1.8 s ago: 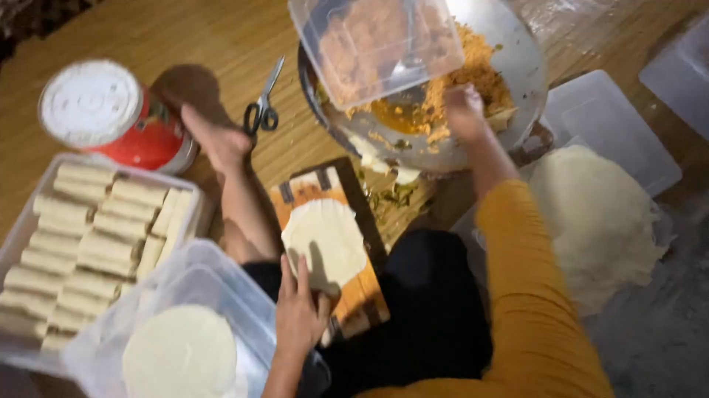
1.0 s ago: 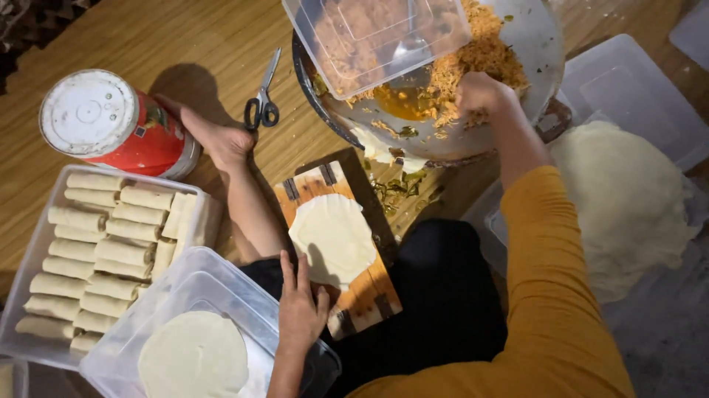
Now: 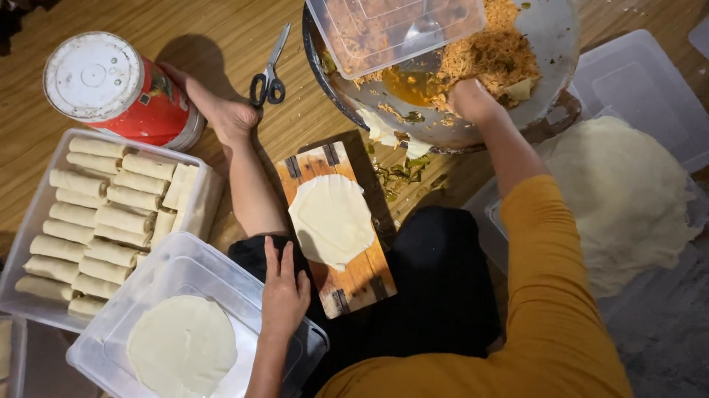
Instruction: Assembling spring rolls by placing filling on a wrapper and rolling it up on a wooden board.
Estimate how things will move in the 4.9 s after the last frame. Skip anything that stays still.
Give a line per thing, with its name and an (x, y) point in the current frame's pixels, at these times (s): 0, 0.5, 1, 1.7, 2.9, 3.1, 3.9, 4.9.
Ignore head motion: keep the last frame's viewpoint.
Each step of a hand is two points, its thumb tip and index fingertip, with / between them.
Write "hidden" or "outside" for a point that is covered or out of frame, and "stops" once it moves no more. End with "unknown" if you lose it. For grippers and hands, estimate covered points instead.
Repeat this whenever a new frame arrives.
portion of orange shredded filling: (450, 104) (448, 111) (452, 95) (320, 244) (324, 237) (325, 241) (324, 240) (321, 247)
left hand: (303, 275)/(289, 245) (302, 283)/(291, 255) (307, 314)/(288, 288) (312, 312)/(304, 291) (317, 249)/(313, 246) (311, 251)/(310, 245) (318, 260)/(319, 257) (298, 255)/(298, 255)
right hand: (456, 101)/(461, 114) (457, 123)/(448, 116) (455, 93)/(454, 86) (332, 250)/(317, 235) (337, 239)/(333, 232) (338, 241)/(329, 232) (339, 230)/(334, 223) (339, 232)/(334, 221)

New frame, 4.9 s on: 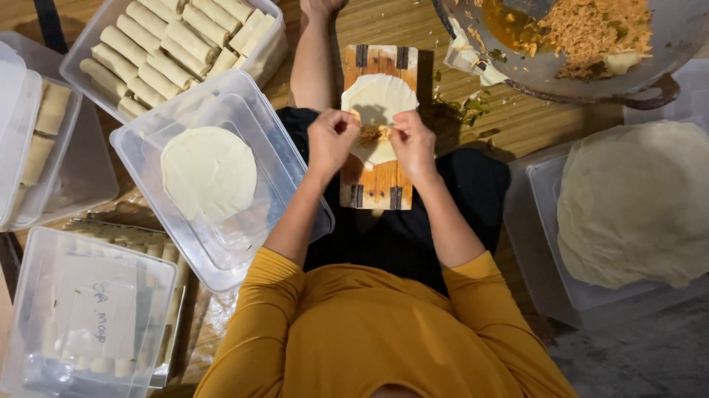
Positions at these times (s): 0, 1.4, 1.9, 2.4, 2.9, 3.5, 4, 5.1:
left hand: (355, 127)/(355, 128) (369, 141)/(368, 136) (364, 145)/(360, 140) (369, 143)/(366, 132) (364, 142)/(360, 134) (355, 137)/(355, 136) (356, 140)/(355, 136) (355, 143)/(349, 139)
right hand: (394, 131)/(395, 117) (385, 137)/(387, 133) (382, 142)/(380, 135) (378, 147)/(380, 137) (390, 142)/(384, 138) (386, 142)/(384, 137) (376, 142)/(376, 136) (528, 97)/(521, 97)

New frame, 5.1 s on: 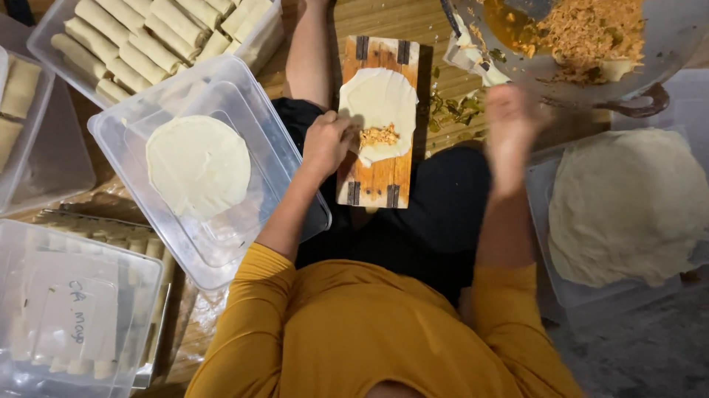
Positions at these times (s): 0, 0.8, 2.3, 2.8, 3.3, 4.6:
left hand: (352, 137)/(347, 133) (368, 151)/(370, 131) (376, 155)/(380, 156) (382, 154)/(375, 140) (365, 136)/(364, 135) (398, 165)/(404, 133)
right hand: (529, 95)/(522, 96) (385, 153)/(385, 131) (394, 153)/(393, 148) (392, 150)/(393, 147) (392, 138)/(392, 132) (406, 153)/(429, 142)

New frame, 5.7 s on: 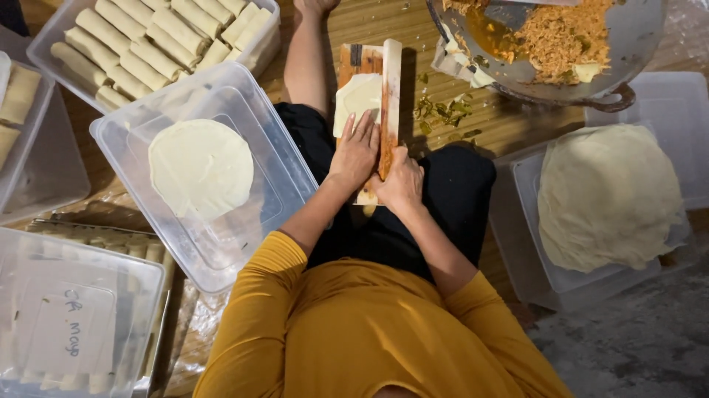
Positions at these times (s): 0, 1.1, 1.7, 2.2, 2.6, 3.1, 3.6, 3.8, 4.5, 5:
round spring roll wrapper: (360, 106) (361, 103) (366, 111) (367, 109) (367, 111) (372, 103) (375, 99) (376, 100) (376, 98) (379, 93)
left hand: (371, 148)/(377, 122) (339, 130)/(337, 132) (363, 127)/(363, 125) (368, 136)/(367, 122) (381, 144)/(370, 123) (375, 151)/(367, 132) (367, 126)/(361, 125) (367, 111)/(365, 110) (368, 97)/(360, 85) (368, 98)/(365, 88)
right hand: (375, 178)/(393, 157) (348, 135)/(349, 137) (359, 101)/(365, 85) (362, 103)/(369, 93) (359, 84)/(365, 84) (380, 145)/(384, 124) (387, 126)/(386, 123) (389, 114)/(386, 112) (392, 110)/(396, 105) (394, 104)/(398, 94)

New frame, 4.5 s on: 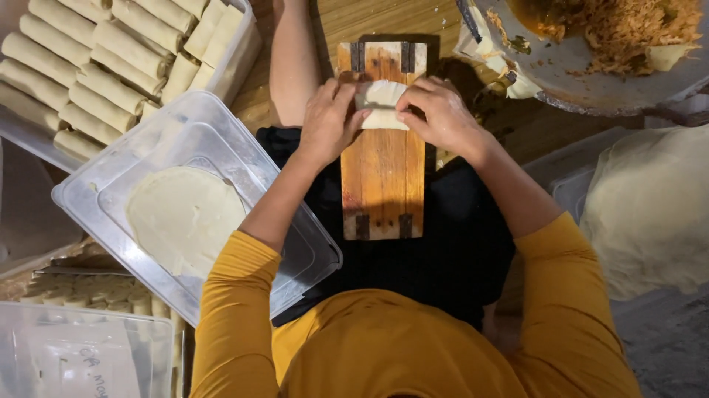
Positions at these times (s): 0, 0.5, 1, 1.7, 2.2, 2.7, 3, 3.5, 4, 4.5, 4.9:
round spring roll wrapper: (380, 108) (382, 102) (385, 91) (383, 116) (370, 121) (270, 100) outside hidden hidden hidden hidden
round spring roll wrapper: (185, 220) (185, 220) (185, 220) (185, 220) (185, 220) (185, 220) (185, 220) (185, 220) (169, 201) (176, 194) (167, 211)
left hand: (369, 112)/(358, 97) (370, 113)/(365, 99) (371, 119)/(375, 79) (375, 128)/(367, 74) (369, 129)/(370, 91) (260, 94)/(250, 95) outside outside (108, 188)/(85, 169) (123, 183)/(117, 179) (161, 235)/(156, 223)
right hand: (400, 118)/(404, 111) (402, 111)/(407, 99) (399, 120)/(395, 81) (380, 137)/(400, 86) (373, 136)/(372, 107) (291, 119)/(292, 92) (306, 131)/(298, 112) (293, 150)/(281, 137) (214, 215)/(206, 203) (227, 208)/(219, 194) (197, 208)/(146, 183)

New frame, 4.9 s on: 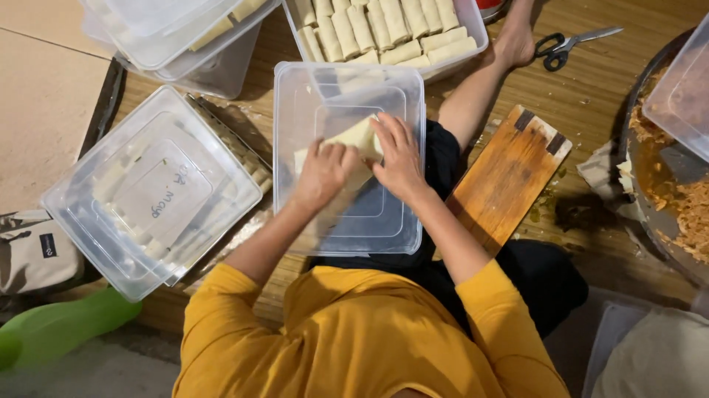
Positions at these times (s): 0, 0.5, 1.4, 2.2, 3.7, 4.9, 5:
round spring roll wrapper: (349, 146) (366, 212) (504, 229) (510, 259) (523, 273) (514, 195) (522, 198)
left hand: (347, 156)/(350, 147) (347, 223)/(350, 221) (481, 216)/(481, 207) (508, 265)/(505, 246) (507, 248)/(537, 253) (483, 216)/(504, 198) (487, 226)/(507, 199)
right hand: (368, 159)/(371, 120) (391, 225)/(385, 218) (554, 262)/(555, 239) (544, 291)/(552, 256) (567, 300)/(566, 279) (518, 240)/(527, 229) (520, 245)/(533, 230)

